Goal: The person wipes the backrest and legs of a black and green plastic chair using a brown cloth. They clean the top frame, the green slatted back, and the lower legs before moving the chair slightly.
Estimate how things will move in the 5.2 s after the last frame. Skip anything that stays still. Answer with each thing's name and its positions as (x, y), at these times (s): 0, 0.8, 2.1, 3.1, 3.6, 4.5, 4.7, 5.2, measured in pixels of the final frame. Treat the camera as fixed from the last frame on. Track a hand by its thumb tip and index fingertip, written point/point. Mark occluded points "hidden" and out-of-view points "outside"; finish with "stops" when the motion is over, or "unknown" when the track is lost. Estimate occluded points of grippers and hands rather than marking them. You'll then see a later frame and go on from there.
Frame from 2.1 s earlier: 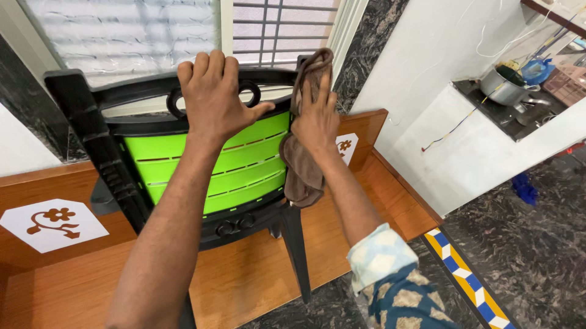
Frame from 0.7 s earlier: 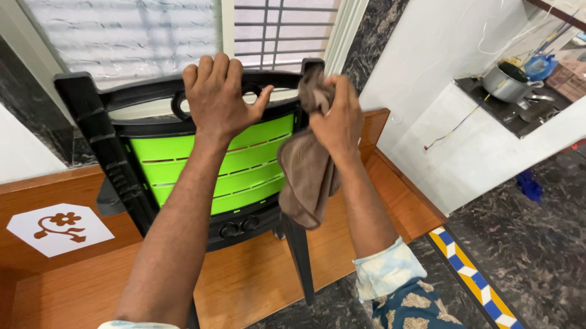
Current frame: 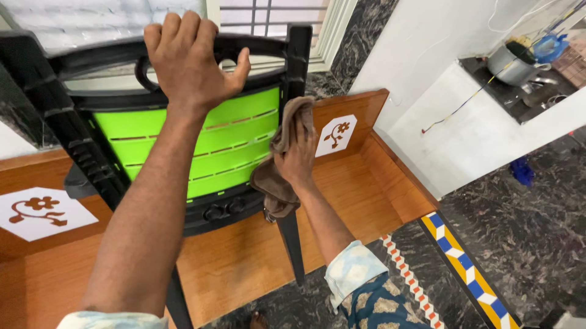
black and green plastic chair: (206, 155) (201, 156) (207, 154) (208, 160) (207, 155) (199, 155) (195, 152) (185, 150)
brown cloth: (284, 160) (288, 219) (315, 137) (295, 177) (293, 190) (296, 152) (293, 141) (294, 184)
left hand: (230, 56)/(207, 48) (237, 60)/(206, 26) (242, 63)/(207, 51) (246, 67)/(212, 52) (242, 67)/(207, 55) (247, 59)/(205, 49) (249, 56)/(204, 43) (252, 56)/(206, 45)
right hand: (273, 142)/(291, 115) (287, 211)/(287, 188) (298, 149)/(313, 135) (286, 160)/(306, 127) (309, 173)/(303, 159) (280, 155)/(299, 143) (281, 155)/(294, 134) (290, 158)/(301, 129)

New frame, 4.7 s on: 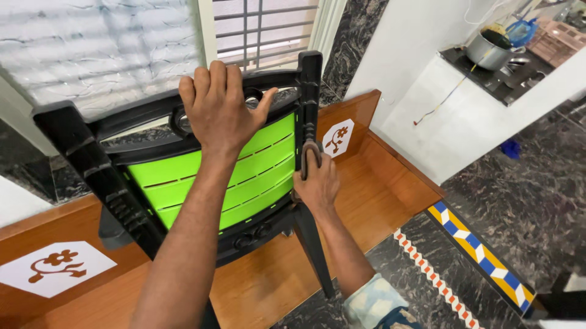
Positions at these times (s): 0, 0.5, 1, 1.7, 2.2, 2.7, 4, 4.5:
brown cloth: (309, 157) (315, 198) (313, 201) (319, 189) (314, 203) (314, 188) (317, 190) (308, 191)
right hand: (300, 172)/(310, 151) (308, 173)/(314, 144) (311, 173)/(317, 147) (315, 164)/(311, 137) (309, 172)/(315, 150) (315, 161)/(311, 128) (318, 163)/(314, 134) (309, 165)/(309, 131)

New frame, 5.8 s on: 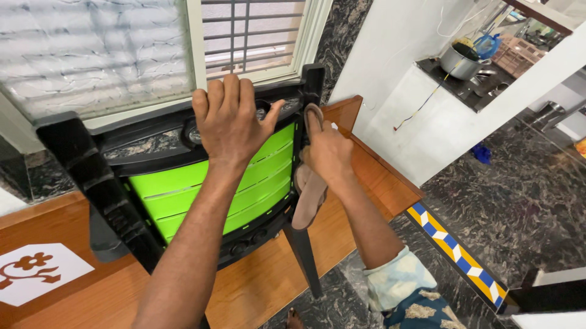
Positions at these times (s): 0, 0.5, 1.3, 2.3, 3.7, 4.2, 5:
black and green plastic chair: (234, 196) (230, 195) (231, 197) (224, 202) (228, 204) (217, 199) (225, 206)
brown cloth: (309, 174) (317, 207) (302, 170) (286, 152) (291, 163) (288, 160) (126, 261)
left hand: (280, 101)/(243, 96) (277, 99)/(237, 90) (276, 100)/(240, 88) (240, 114)/(234, 88) (132, 189)/(62, 173) (87, 176)/(119, 180) (82, 185)/(132, 172)
right hand: (310, 148)/(312, 109) (316, 182)/(314, 166) (304, 126)/(313, 90) (251, 153)/(271, 133) (273, 131)/(318, 106) (257, 135)/(308, 116) (96, 232)/(118, 205)

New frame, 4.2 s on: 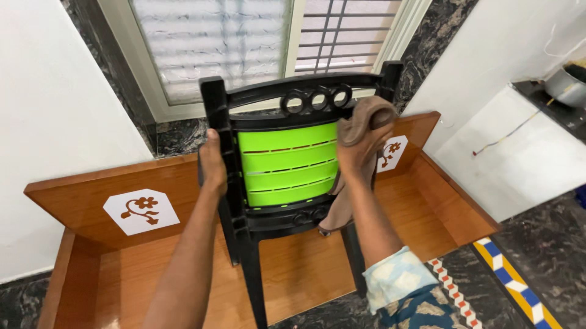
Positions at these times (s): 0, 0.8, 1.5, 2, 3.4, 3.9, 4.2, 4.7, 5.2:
black and green plastic chair: (291, 172) (300, 174) (306, 174) (303, 173) (289, 175) (294, 169) (296, 169) stops
brown cloth: (359, 151) (223, 194) (232, 200) (223, 197) (301, 201) (272, 193) (236, 197) (242, 209) (250, 225)
left hand: (209, 129)/(224, 141) (205, 135)/(237, 134) (222, 140)/(240, 154) (225, 148)/(244, 141) (228, 140)/(230, 160) (214, 135)/(242, 145) (216, 136)/(246, 148) (216, 138)/(245, 146) (229, 144)/(237, 144)
right hand: (336, 124)/(386, 114) (209, 167)/(228, 151) (218, 172)/(237, 157) (199, 167)/(228, 143) (306, 151)/(329, 138) (254, 177)/(250, 163) (239, 179)/(227, 158) (236, 189)/(238, 151) (248, 230)/(246, 201)

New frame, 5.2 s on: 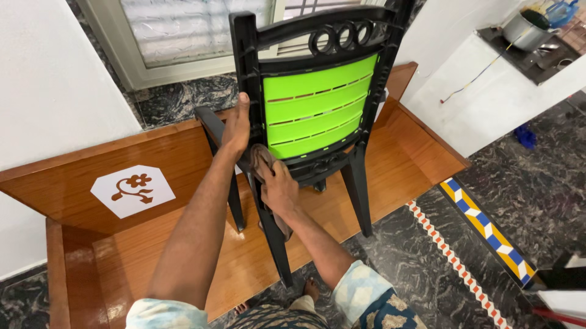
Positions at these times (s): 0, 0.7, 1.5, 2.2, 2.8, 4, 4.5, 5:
brown cloth: (267, 183) (297, 177) (319, 185) (327, 185) (292, 206) (293, 235) (364, 184) (478, 199)
left hand: (243, 97)/(241, 100) (270, 112)/(257, 110) (279, 127)/(256, 117) (273, 133)/(255, 115) (275, 132)/(254, 117) (273, 132)/(250, 118) (267, 132)/(242, 114) (267, 128)/(235, 111)
right hand: (265, 188)/(260, 159) (277, 170)/(295, 147) (322, 176)/(329, 156) (329, 174)/(342, 147) (265, 220)/(279, 181) (296, 227)/(291, 211) (398, 182)/(395, 178) (504, 198)/(497, 177)

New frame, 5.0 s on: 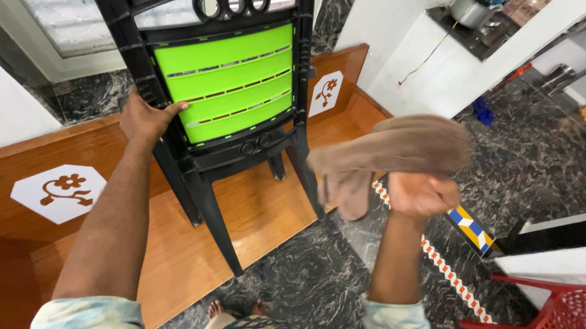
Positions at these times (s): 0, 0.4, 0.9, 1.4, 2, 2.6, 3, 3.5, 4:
brown cloth: (389, 157) (341, 190) (251, 131) (236, 159) (282, 147) (282, 159) (280, 150) (295, 145) (297, 134)
left hand: (187, 107)/(150, 91) (183, 109)/(138, 97) (190, 146)/(153, 154) (183, 141)/(157, 155) (188, 138)/(181, 148) (186, 144)/(179, 153) (258, 160)/(233, 152) (248, 164)/(231, 166) (246, 166)/(229, 168)
right hand: (411, 154)/(405, 134) (337, 162)/(327, 154) (232, 130)/(241, 116) (251, 151)/(246, 141) (274, 154)/(278, 136) (276, 154)/(281, 135) (272, 159)/(281, 153) (321, 112)/(327, 106) (289, 124)/(293, 111)

